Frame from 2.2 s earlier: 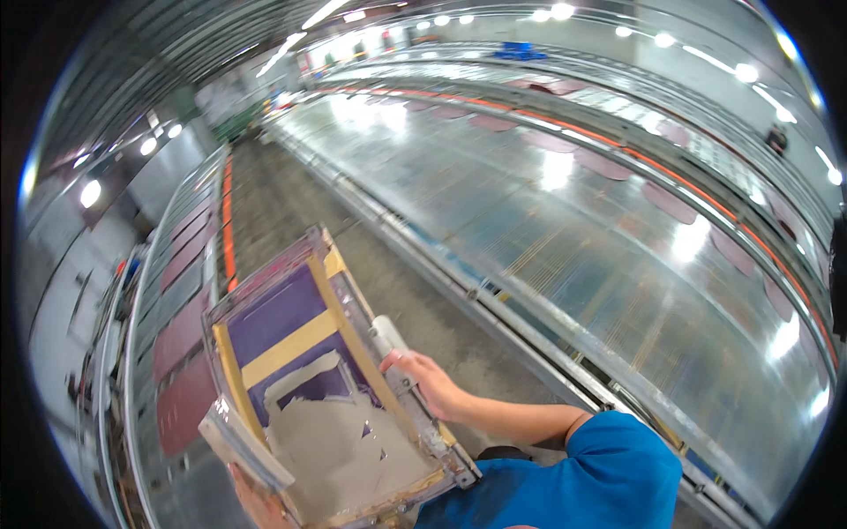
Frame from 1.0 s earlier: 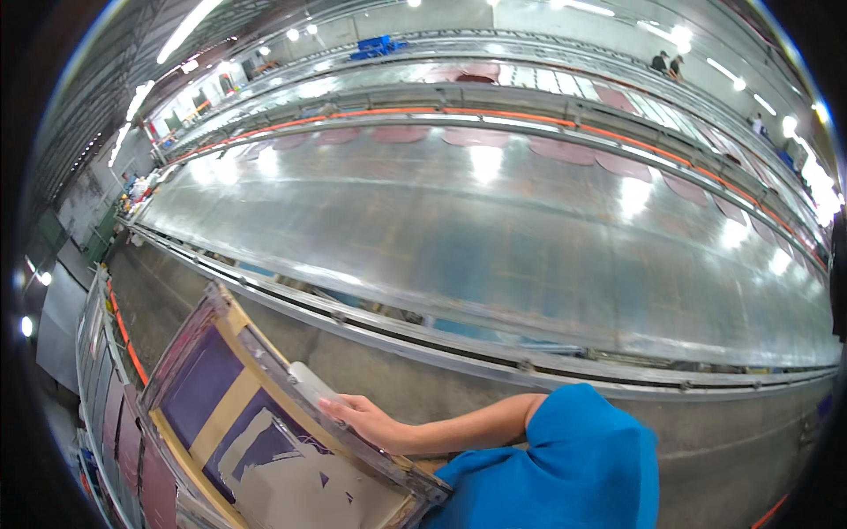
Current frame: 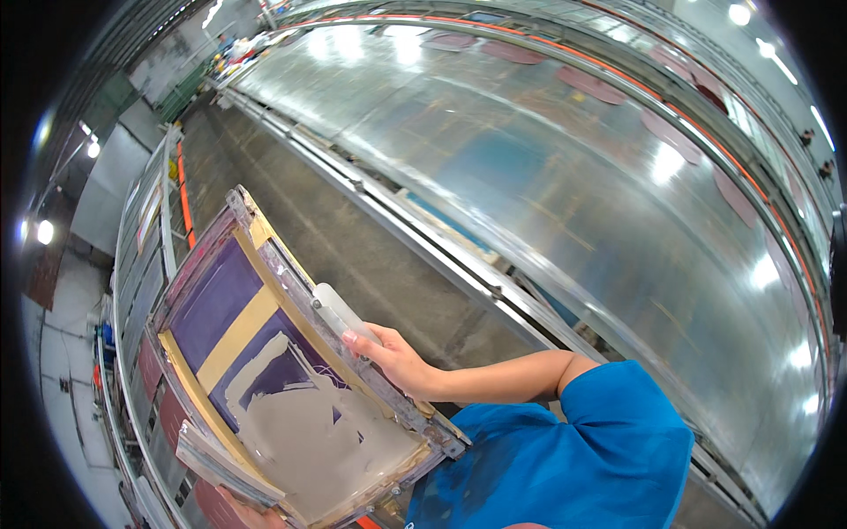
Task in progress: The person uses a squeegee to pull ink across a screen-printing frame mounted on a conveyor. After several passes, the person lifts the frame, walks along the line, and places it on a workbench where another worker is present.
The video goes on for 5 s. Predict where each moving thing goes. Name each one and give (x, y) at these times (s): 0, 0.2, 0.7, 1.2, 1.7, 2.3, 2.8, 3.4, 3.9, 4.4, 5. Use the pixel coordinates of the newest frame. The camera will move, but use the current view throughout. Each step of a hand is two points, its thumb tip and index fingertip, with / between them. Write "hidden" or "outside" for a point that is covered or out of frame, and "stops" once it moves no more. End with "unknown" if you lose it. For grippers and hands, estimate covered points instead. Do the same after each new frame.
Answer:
purple screen-printing frame: (291, 374) (286, 368) (273, 275) (229, 296) (263, 329) (254, 279) (251, 278) (253, 227) (239, 237) (247, 176) (206, 185)
wooden-handled squeegee: (228, 468) (222, 458) (180, 354) (168, 366) (180, 360) (172, 338) (180, 342) (182, 290) (180, 315) (167, 225) (157, 208)
left hand: (215, 488)/(215, 476) (215, 485)/(218, 468) (164, 378)/(176, 367) (155, 389)/(162, 376) (173, 379)/(176, 363) (166, 362)/(171, 353) (171, 359)/(174, 352) (169, 307)/(176, 303) (175, 327)/(171, 325) (154, 234)/(159, 238) (140, 245)/(144, 249)
right hand: (348, 333)/(342, 348) (339, 321)/(333, 331) (352, 238)/(343, 246) (281, 270)/(280, 287) (296, 275)/(293, 290) (294, 243)/(290, 258) (297, 236)/(294, 245) (296, 200)/(291, 202) (266, 190)/(265, 198) (278, 146)/(278, 148) (236, 119)/(232, 136)

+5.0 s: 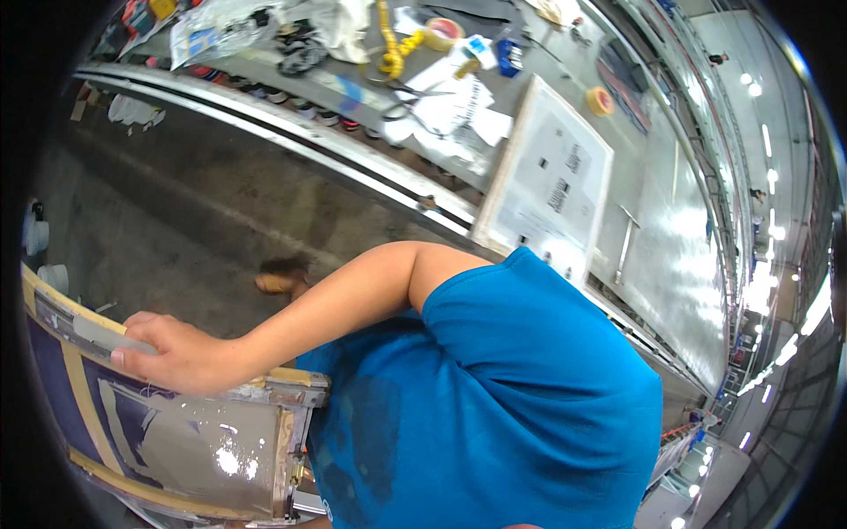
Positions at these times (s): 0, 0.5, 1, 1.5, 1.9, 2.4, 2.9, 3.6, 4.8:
purple screen-printing frame: (161, 423) (111, 347) (91, 347) (80, 292) (107, 129) (86, 157) (72, 188) (78, 172) (132, 49)
wooden-handled squeegee: (155, 495) (133, 496) (133, 497) (111, 425) (70, 195) (67, 242) (64, 280) (67, 269) (67, 131)
left hand: outside/(187, 522) (141, 513)/(136, 503) (144, 518)/(139, 503) (122, 452)/(121, 437) (53, 235)/(70, 230) (55, 270)/(66, 260) (58, 302)/(68, 294) (60, 290)/(69, 282) unknown
right hand: (120, 359)/(136, 371) (102, 260)/(106, 285) (64, 265)/(71, 283) (86, 177)/(93, 199) (197, 1)/(195, 12) (139, 39)/(142, 49) (112, 90)/(116, 98) (119, 74)/(119, 87) outside

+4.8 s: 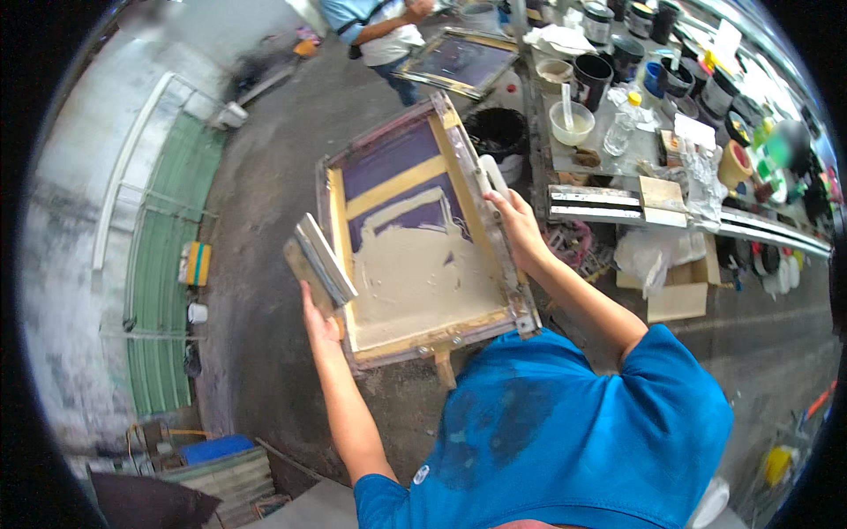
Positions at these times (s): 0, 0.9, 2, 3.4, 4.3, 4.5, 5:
purple screen-printing frame: (418, 238) (473, 212) (488, 190) (486, 186) (492, 180) (486, 184) (492, 190)
wooden-handled squeegee: (319, 264) (409, 191) (436, 168) (440, 260) (453, 217) (447, 237) (431, 256)
left hand: (301, 280)/(317, 271) (389, 191)/(404, 197) (434, 175)/(431, 171) (414, 267)/(436, 258) (428, 218)/(446, 207) (423, 239)/(443, 228) (412, 255)/(430, 246)
right hand: (491, 193)/(486, 193) (549, 252)/(538, 254) (569, 230)/(565, 234) (524, 288)/(525, 292) stops

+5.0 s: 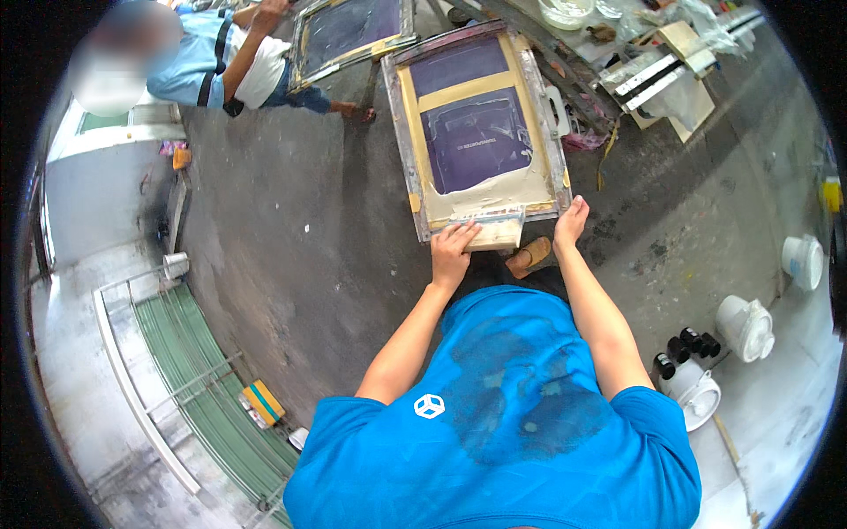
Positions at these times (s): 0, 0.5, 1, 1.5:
purple screen-printing frame: (476, 130) (456, 116) (467, 116) (471, 124)
wooden-handled squeegee: (484, 230) (430, 185) (461, 144) (478, 95)
left hand: (465, 243)/(477, 223) (447, 212)/(436, 205) (443, 164)/(442, 147) (458, 116)/(463, 100)
right hand: (579, 195)/(576, 198) (567, 174)/(567, 176) (571, 178)/(570, 179) (572, 182)/(572, 182)

